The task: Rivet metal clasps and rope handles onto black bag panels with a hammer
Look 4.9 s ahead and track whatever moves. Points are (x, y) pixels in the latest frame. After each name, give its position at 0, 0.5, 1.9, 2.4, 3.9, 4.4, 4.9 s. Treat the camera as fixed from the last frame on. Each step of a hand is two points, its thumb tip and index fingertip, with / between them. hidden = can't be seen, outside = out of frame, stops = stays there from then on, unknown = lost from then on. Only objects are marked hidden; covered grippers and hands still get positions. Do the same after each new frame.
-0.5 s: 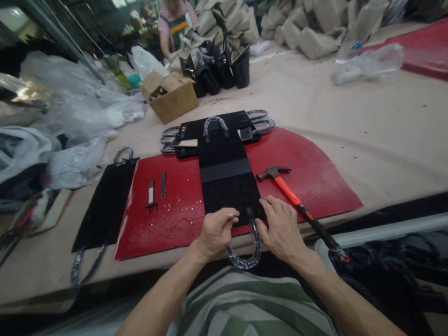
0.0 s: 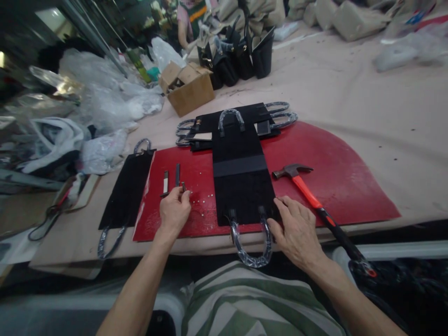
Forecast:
black and beige bag panel with rope handles: (241, 170) (241, 170) (290, 169) (292, 165) outside hidden hidden
thin metal punch rod: (183, 189) (185, 201) stops
left hand: (188, 192)/(188, 191) (204, 206)/(204, 206) (214, 221)/(214, 217) (215, 217)/(216, 215) outside unknown
right hand: (273, 216)/(274, 201) (266, 237)/(274, 220) (363, 244)/(345, 238) (364, 250)/(344, 241) (107, 309)/(100, 313) (161, 287)/(146, 279) (232, 214)/(231, 202)

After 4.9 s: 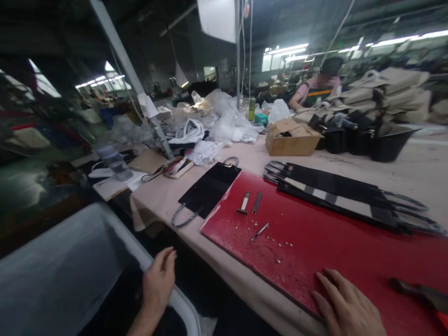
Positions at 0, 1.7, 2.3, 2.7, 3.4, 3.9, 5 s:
black bag panel with metal clasp and rope handles: (332, 184) hidden hidden (367, 298) (341, 283) (344, 273) (345, 255)

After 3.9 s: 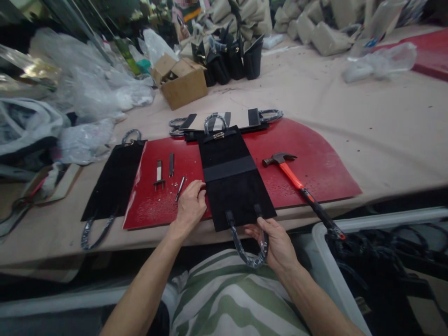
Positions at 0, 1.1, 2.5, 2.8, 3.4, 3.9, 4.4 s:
black bag panel with metal clasp and rope handles: (232, 174) (221, 159) stops
flat metal two-pronged punch: (159, 174) (159, 174) (159, 174) (159, 174) (159, 173) (180, 183) (199, 191)
left hand: (203, 190)/(208, 186) (206, 208)/(210, 200) (192, 208)/(197, 206) (156, 185)/(159, 185) (166, 177)/(159, 179) (188, 184)/(184, 182) (208, 194)/(207, 190)
right hand: (257, 219)/(262, 225) (254, 209)/(256, 212) stops

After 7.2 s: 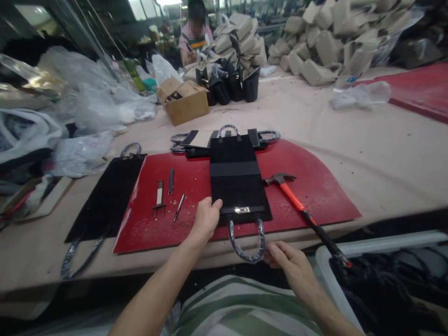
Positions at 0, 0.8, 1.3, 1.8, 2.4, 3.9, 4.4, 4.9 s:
flat metal two-pronged punch: (159, 198) (159, 198) (156, 192) (163, 195) (186, 203) (208, 202) (209, 201) (208, 206)
left hand: (222, 200)/(222, 206) (183, 201)/(183, 201) (163, 193)/(155, 200) (169, 192)/(165, 196) (198, 206)/(196, 203) (215, 207)/(215, 205) (216, 206)/(215, 204) (215, 210)/(214, 209)

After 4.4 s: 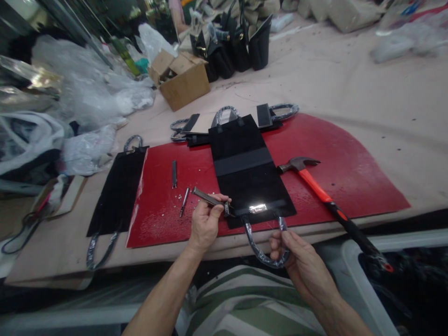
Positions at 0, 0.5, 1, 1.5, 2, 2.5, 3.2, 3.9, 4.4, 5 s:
black bag panel with metal clasp and rope handles: (244, 166) (246, 173) (246, 175) (246, 179) (246, 178) (245, 178) (244, 171) stops
flat metal two-pronged punch: (211, 200) (211, 205) (210, 208) (212, 213) (218, 212) (215, 212) (218, 205) (227, 213) (232, 213) (235, 211)
left hand: (221, 203)/(221, 200) (221, 207)/(220, 205) (220, 210)/(220, 207) (223, 217)/(224, 213) (229, 218)/(231, 213) (227, 216)/(228, 212) (229, 210)/(231, 204) (233, 218)/(237, 212) (236, 218)/(241, 211) (238, 218)/(243, 209)
right hand: (282, 231)/(273, 236) (273, 240)/(264, 243) (246, 229)/(245, 236) (249, 237)/(252, 247) (248, 236)/(253, 250) (246, 241)/(248, 258) (244, 230)/(239, 246) (247, 234)/(239, 236) (263, 251)/(260, 258) (322, 210)/(325, 209)

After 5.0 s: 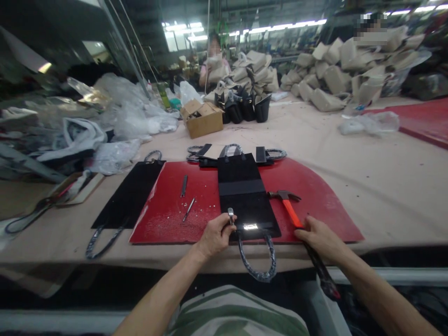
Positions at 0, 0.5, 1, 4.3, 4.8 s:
claw hammer with orange and black handle: (300, 229) (308, 204) (285, 232) (293, 215) (293, 215)
flat metal two-pronged punch: (231, 217) (231, 216) (233, 223) hidden (235, 197)
right hand: (296, 229)/(298, 229) (295, 216)/(301, 230) (276, 236)/(290, 246) unknown

